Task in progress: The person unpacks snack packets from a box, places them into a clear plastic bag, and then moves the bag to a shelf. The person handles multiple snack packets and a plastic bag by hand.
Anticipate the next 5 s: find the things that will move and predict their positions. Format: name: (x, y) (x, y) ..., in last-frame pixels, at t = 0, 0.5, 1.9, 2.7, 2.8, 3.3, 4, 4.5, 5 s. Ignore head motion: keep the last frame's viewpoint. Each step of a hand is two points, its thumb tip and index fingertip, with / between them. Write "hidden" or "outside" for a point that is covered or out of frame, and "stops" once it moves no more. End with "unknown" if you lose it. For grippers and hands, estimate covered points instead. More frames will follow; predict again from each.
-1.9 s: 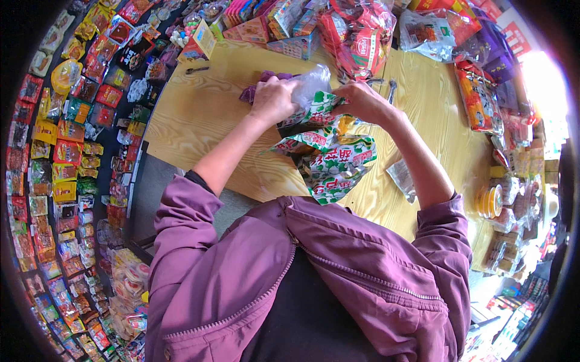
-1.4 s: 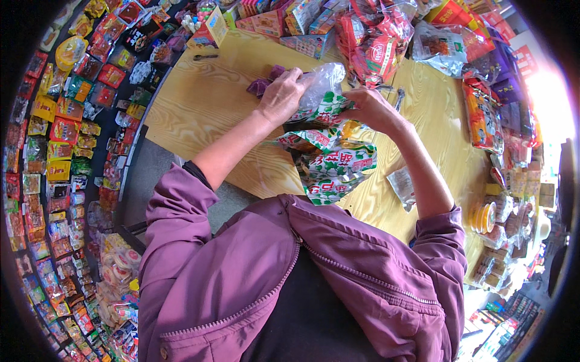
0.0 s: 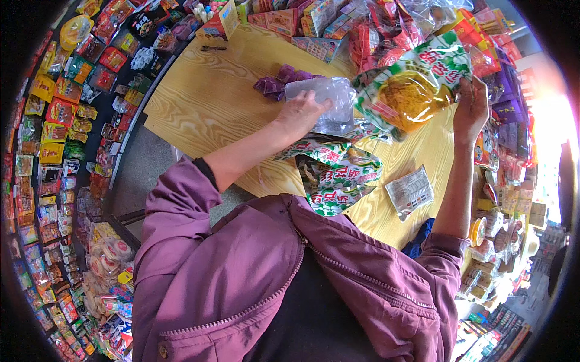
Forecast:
small cardboard display box: (313, 145) (313, 145) (313, 145) (304, 150) (302, 150) (303, 144) (300, 142) (312, 161) (342, 177)
green and white packet of orange snacks: (412, 84) (379, 73) (331, 111) (316, 105) (318, 107) (321, 106) (318, 122) (316, 99) (347, 115)
translucent plastic tray: (326, 96) (320, 121) (306, 142) hidden hidden hidden hidden hidden hidden
left hand: (315, 110)/(327, 106) (307, 122)/(307, 120) (274, 168)/(277, 161) (300, 128)/(287, 90) (298, 131)/(295, 94) (303, 116)/(293, 101) (298, 114)/(291, 100) (317, 126)/(317, 118) (303, 156)/(311, 138)
right hand: (463, 83)/(465, 76) (427, 60)/(430, 50) (363, 69)/(359, 60) (343, 122)/(349, 116) (336, 131)/(334, 125) (314, 132)/(297, 125) (337, 102)/(347, 98) (319, 99)/(321, 92) (380, 161)/(379, 130)

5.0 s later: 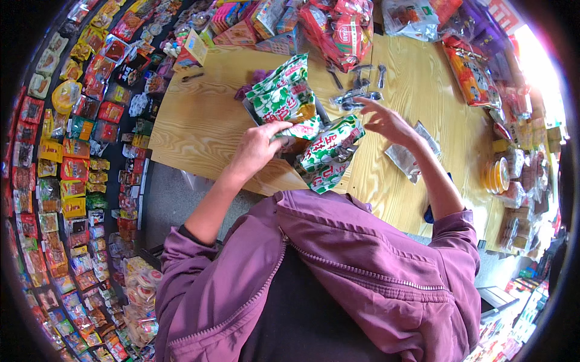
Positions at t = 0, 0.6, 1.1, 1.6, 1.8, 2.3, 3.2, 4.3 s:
small cardboard display box: (285, 140) (285, 140) (285, 140) (285, 140) (293, 125) (281, 122) (329, 132) outside
green and white packet of orange snacks: (283, 94) (283, 94) (283, 94) (283, 94) (292, 81) (284, 78) (332, 73) outside
bunch of green and white snack packets: (324, 152) (310, 141) (304, 145) (301, 141) (298, 137) (286, 135) (282, 136) (434, 313)
left hand: (286, 141)/(288, 122) (297, 98)/(285, 108) (310, 107)/(296, 106) (289, 152)/(300, 137) (289, 143)/(299, 130) (249, 145)/(242, 132) (260, 138)/(264, 125) (419, 289)/(424, 283)
right hand: (367, 127)/(355, 97) (320, 119)/(307, 104) (320, 118)/(308, 111) (345, 144)/(340, 117) (319, 165)/(322, 133) (329, 135)/(329, 125) (329, 164)/(333, 130) (404, 331)/(409, 327)

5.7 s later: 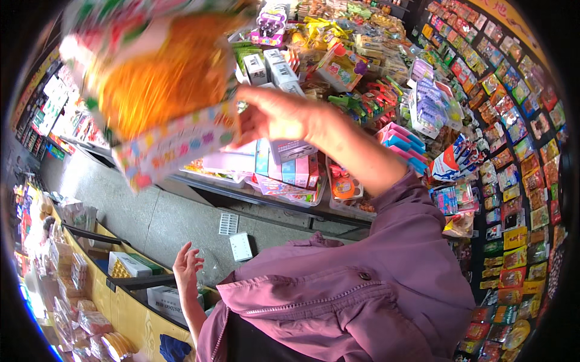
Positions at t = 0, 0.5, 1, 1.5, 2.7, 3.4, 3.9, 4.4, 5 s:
small cardboard display box: (177, 145) (372, 25) (394, 52) (398, 54) hidden hidden hidden hidden hidden
bunch of green and white snack packets: (154, 63) (379, 10) (402, 30) (400, 30) hidden hidden hidden hidden hidden
left hand: (191, 252)/(190, 243) (215, 241)/(213, 234) (246, 249)/(242, 243) (254, 246)/(250, 240) unknown
right hand: (226, 95)/(219, 110) (401, 25)/(389, 29) (411, 51)/(408, 55) (414, 50)/(412, 61) (162, 276)/(159, 280) (160, 349)/(162, 354) outside outside unknown

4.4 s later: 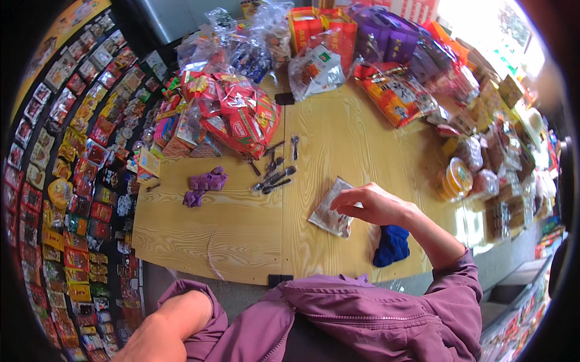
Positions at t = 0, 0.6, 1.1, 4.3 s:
clear plastic bag of white snack packets: (316, 71) (316, 71) (315, 70) (197, 191)
right hand: (341, 212)/(335, 208) (347, 60)/(366, 44) (328, 66)/(327, 64) unknown

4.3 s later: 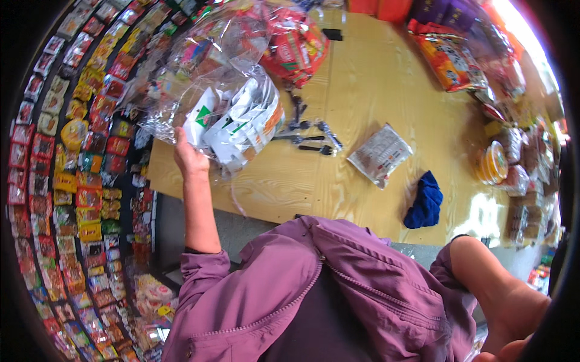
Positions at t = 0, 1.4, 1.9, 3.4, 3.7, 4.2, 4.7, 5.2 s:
clear plastic bag of white snack packets: (231, 113) (224, 129) (225, 128) (223, 126) (222, 110) (227, 106) (230, 97) (238, 100)
left hand: (180, 125)/(193, 117) (187, 143)/(192, 137) (184, 143)/(194, 137) (176, 152)/(189, 134) (170, 135)/(183, 117) (189, 134)/(193, 115) (193, 126)/(198, 107) (206, 122)/(212, 111)

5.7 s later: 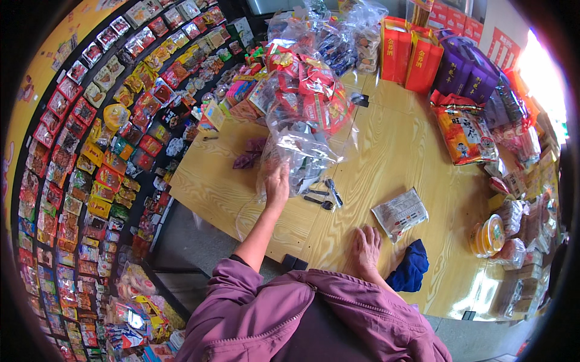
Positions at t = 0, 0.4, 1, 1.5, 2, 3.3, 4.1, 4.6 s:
clear plastic bag of white snack packets: (297, 158) (294, 156) (283, 163) (283, 163) (283, 163) (285, 157) (260, 161) (232, 175)
white spicy strip snack packets: hidden hidden hidden hidden hidden (302, 155) (329, 107) (265, 116)
left hand: (286, 164)/(286, 159) (279, 194)/(277, 179) (113, 295)/(112, 289) (118, 242)/(119, 238) (131, 198)/(133, 193) (201, 183)/(205, 179) (266, 147)/(280, 128) (230, 136)/(258, 121)
right hand: (357, 241)/(360, 230) (340, 243)/(336, 239) (222, 251)/(220, 249) (191, 237)/(190, 237) (196, 205)/(194, 201) (316, 135)/(325, 129) (353, 72)/(358, 65) (285, 61)/(284, 47)

